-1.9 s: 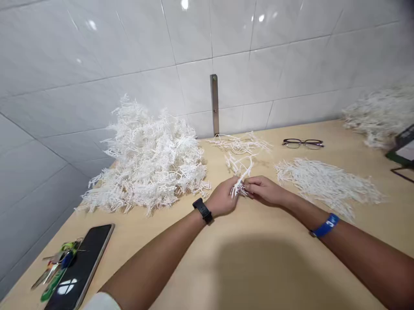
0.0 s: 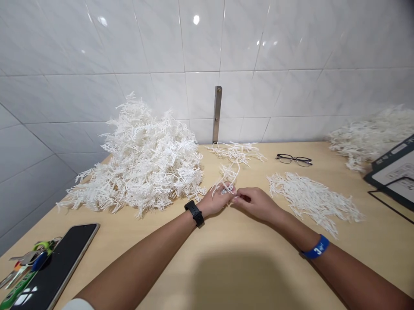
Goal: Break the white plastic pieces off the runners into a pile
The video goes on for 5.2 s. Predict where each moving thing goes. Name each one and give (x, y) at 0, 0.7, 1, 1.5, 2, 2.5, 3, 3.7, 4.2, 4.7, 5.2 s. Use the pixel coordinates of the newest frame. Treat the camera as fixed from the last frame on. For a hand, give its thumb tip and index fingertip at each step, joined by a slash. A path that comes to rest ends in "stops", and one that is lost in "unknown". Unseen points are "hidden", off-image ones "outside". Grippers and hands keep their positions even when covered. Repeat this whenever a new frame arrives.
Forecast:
white branched plastic runner: (226, 181) (218, 176) (213, 173) (213, 174) (220, 179) (224, 178) (229, 180) (233, 184) (234, 185) (234, 186) (226, 180)
left hand: (239, 192)/(235, 196) (235, 181)/(227, 191) (229, 178)/(224, 186) (230, 177)/(225, 188) unknown
right hand: (232, 199)/(238, 205) (242, 193)/(258, 200) (241, 183)/(235, 187) (259, 174)/(257, 172) (228, 197)/(234, 206) (234, 195)/(238, 202) (238, 195)/(247, 202) (231, 204)/(240, 214) (233, 208)/(243, 217) (235, 210)/(245, 218) (247, 186)/(264, 193)

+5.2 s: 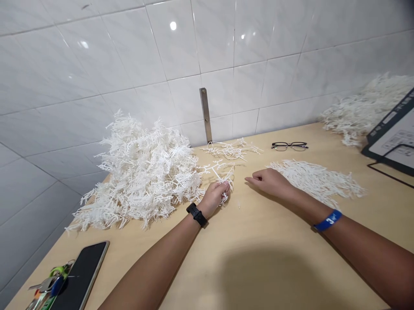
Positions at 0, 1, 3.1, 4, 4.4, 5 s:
white branched plastic runner: (223, 178) (222, 178) (219, 177) (240, 180) (240, 183) (229, 180)
left hand: (230, 180)/(225, 193) (231, 180)/(228, 194) (226, 179)/(232, 180) (240, 189)/(238, 199) (242, 195)/(240, 207) (244, 196)/(239, 193)
right hand: (246, 181)/(263, 185) (230, 193)/(238, 203) (243, 180)/(238, 179) (238, 187)/(242, 196) (257, 168)/(268, 176) (236, 189)/(247, 198)

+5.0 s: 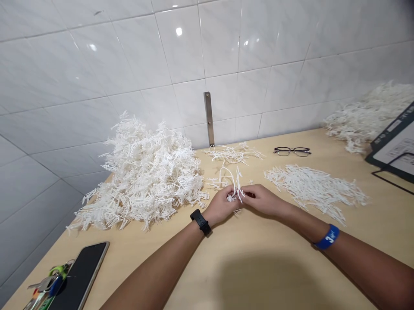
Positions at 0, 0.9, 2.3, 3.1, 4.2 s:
white branched plastic runner: (232, 183) (239, 186) (241, 182) (240, 184) (221, 180)
left hand: (246, 200)/(241, 197) (246, 197)/(239, 202) (242, 200)/(240, 200) (246, 198)/(241, 204) (231, 182)/(227, 189)
right hand: (238, 193)/(249, 202) (258, 173)/(269, 183) (239, 198)/(242, 202) (241, 196)/(250, 205) (241, 182)/(240, 186)

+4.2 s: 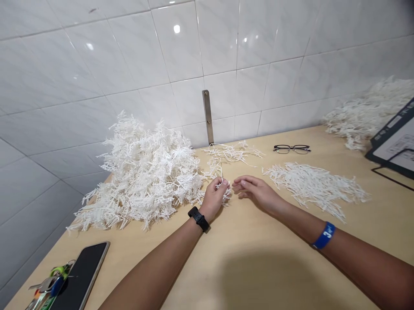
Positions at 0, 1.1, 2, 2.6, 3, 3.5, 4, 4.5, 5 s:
white branched plastic runner: (220, 179) (226, 182) (232, 179) (237, 180) (237, 183) (237, 187) (239, 189) (244, 187) (236, 185)
left hand: (230, 181)/(226, 188) (228, 179)/(233, 186) (240, 195)/(235, 186) (233, 191)/(235, 192) (234, 193)/(236, 193) (235, 193)/(235, 195) (238, 195)/(238, 198) (239, 199)/(240, 202) (217, 181)/(218, 183)
right hand: (240, 180)/(239, 185) (238, 190)/(245, 200) (238, 191)/(238, 195) (238, 186)/(242, 194) (234, 194)/(239, 198) (236, 194)/(243, 202) (235, 192)/(244, 200) (252, 172)/(257, 183) (265, 175)/(272, 183)

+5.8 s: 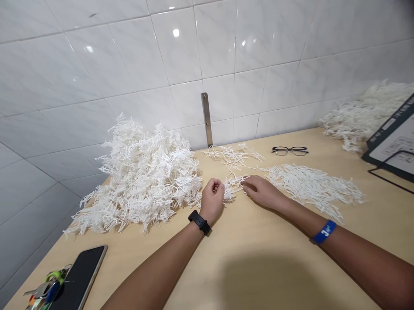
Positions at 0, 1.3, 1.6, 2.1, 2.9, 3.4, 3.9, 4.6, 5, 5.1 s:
white branched plastic runner: (234, 186) (239, 188) (236, 187) (239, 189) (237, 191) (233, 192) (235, 192) stops
left hand: (222, 184)/(222, 187) (225, 188)/(225, 190) (226, 187)/(227, 190) (229, 191)/(232, 194) (229, 192)/(231, 195) (235, 188)/(231, 194) (236, 190)/(232, 195) stops
right hand: (245, 186)/(241, 188) (264, 169)/(263, 161) (242, 183)/(238, 185) (237, 196)/(238, 203) (236, 196)/(238, 204) (237, 194)/(241, 203) (238, 194)/(244, 203) (240, 196)/(244, 204) (238, 195)/(248, 202) (240, 194)/(249, 200)

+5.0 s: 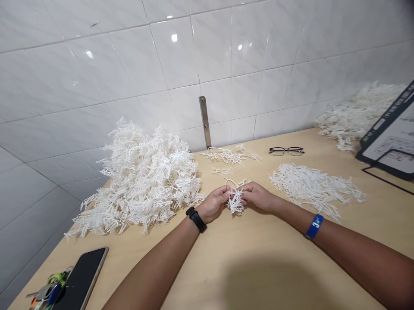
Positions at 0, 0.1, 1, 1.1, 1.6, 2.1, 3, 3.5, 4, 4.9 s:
left hand: (233, 193)/(231, 196) (233, 192)/(231, 196) (229, 186)/(226, 189) (228, 185)/(225, 189) (232, 189)/(232, 191) (227, 183)/(229, 190) (235, 196)/(231, 192) (237, 192)/(234, 199) (238, 194)/(234, 211) (236, 193)/(239, 211)
right hand: (236, 195)/(246, 201) (237, 194)/(247, 199) (262, 178)/(271, 186) (255, 174)/(268, 186) (234, 199)/(233, 202) (235, 194)/(235, 198) (238, 192)/(236, 195) (234, 197)/(237, 204) (234, 206)/(241, 213) (235, 202)/(237, 216)

